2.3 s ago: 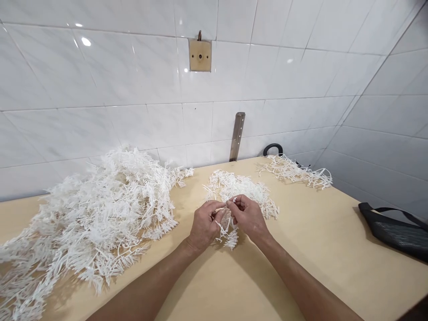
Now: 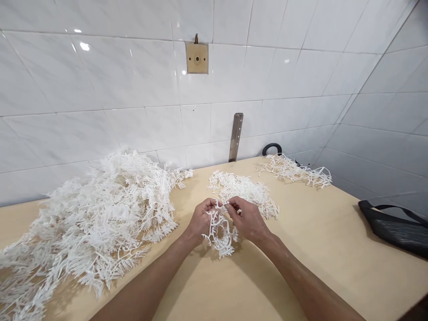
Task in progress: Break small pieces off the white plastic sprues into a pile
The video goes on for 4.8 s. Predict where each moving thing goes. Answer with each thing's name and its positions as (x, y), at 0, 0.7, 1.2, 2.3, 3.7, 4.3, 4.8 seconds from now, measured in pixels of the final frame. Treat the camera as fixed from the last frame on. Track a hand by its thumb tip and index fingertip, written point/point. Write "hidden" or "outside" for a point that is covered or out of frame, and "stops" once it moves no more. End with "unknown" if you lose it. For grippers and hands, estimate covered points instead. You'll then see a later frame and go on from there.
left hand: (224, 213)/(222, 208) (225, 213)/(226, 209) (225, 211)/(221, 216) (223, 212)/(220, 220) (220, 213)/(217, 218) (221, 213)/(216, 219) (221, 214)/(219, 217)

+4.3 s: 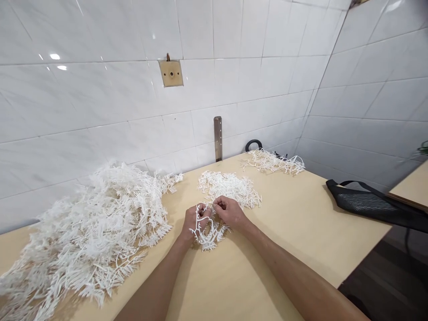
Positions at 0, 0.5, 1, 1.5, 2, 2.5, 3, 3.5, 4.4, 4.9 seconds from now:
right hand: (215, 207)/(215, 209) (214, 208)/(212, 207) (214, 209)/(212, 209) (214, 210)/(212, 209) (213, 209)/(213, 210) (216, 209)/(216, 211) (218, 207)/(217, 211) (225, 199)/(225, 198) (212, 211)/(211, 210) (215, 210)/(213, 211)

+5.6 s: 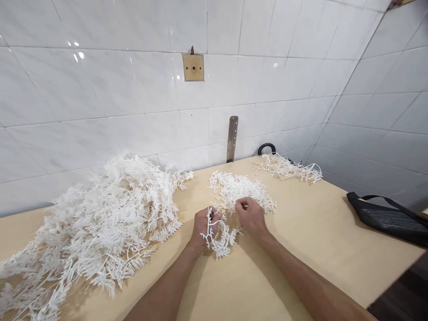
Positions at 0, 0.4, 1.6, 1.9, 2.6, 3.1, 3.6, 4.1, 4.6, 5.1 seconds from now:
left hand: (224, 214)/(216, 222) (223, 210)/(219, 220) (223, 213)/(222, 220) (222, 213)/(222, 220) (223, 211)/(221, 219) (226, 211)/(223, 215) (229, 214)/(226, 216) (228, 213)/(226, 217) (223, 215)/(220, 221) (224, 211)/(220, 218)
right hand: (237, 206)/(236, 207) (233, 203)/(231, 205) (227, 213)/(224, 213) (227, 212)/(225, 215) (239, 201)/(240, 202) (225, 210)/(225, 217) (228, 213)/(228, 220) (229, 214)/(227, 219) (229, 217)/(227, 220) (241, 203)/(242, 206)

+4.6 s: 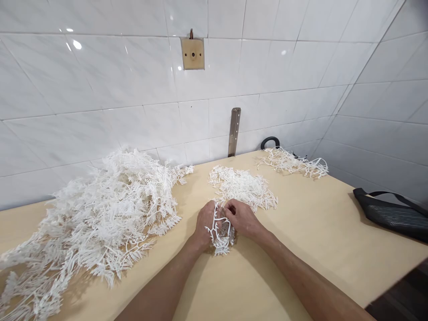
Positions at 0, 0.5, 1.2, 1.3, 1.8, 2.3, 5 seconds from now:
white branched plastic sprue: (221, 231) (220, 229) (221, 227) (221, 228) (221, 228) (221, 228) (200, 211)
left hand: (222, 209)/(219, 215) (222, 206)/(218, 212) (228, 206)/(223, 211) (228, 207)/(223, 210) (224, 207)/(220, 214) (222, 205)/(220, 210) (202, 189)/(201, 199)
right hand: (228, 212)/(226, 214) (241, 198)/(241, 200) (225, 209)/(224, 215) (226, 210)/(224, 215) (227, 210)/(224, 215) (236, 203)/(235, 205) (237, 198)/(237, 204)

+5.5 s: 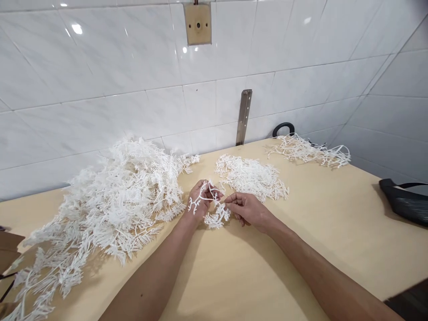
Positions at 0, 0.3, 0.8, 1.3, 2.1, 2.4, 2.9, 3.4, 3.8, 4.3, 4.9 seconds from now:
white branched plastic sprue: (210, 205) (214, 203) (224, 195) (224, 197) (236, 197) (231, 199) (226, 202) stops
left hand: (210, 180)/(209, 188) (202, 177)/(200, 183) (202, 177)/(201, 183) (210, 181)/(208, 188) (234, 205)/(241, 203) (229, 207)/(229, 202) (228, 203)/(216, 211) (232, 197)/(226, 201) (232, 191)/(225, 200) stops
right hand: (226, 204)/(227, 205) (231, 199)/(231, 200) (245, 191)/(244, 189) (242, 192)/(241, 190) (243, 189)/(242, 188) (238, 193)/(237, 192) (233, 195)/(233, 193) (235, 192)/(234, 191) (237, 189)/(238, 197) (236, 193)/(236, 197) (237, 193)/(236, 194)

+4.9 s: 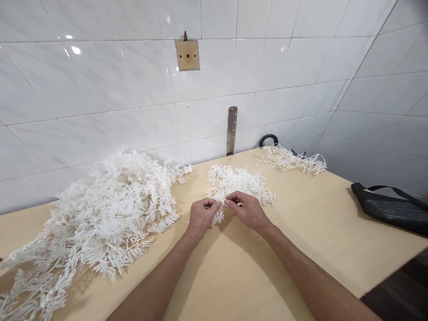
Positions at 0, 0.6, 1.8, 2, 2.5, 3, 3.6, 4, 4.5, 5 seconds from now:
right hand: (227, 201)/(227, 203) (227, 203)/(226, 207) (225, 200)/(223, 204) (238, 192)/(235, 194) (245, 189)/(244, 187) (226, 199)/(220, 199) (225, 202)/(221, 204) (228, 202)/(224, 204) (246, 192)/(246, 196) (227, 198)/(226, 197)

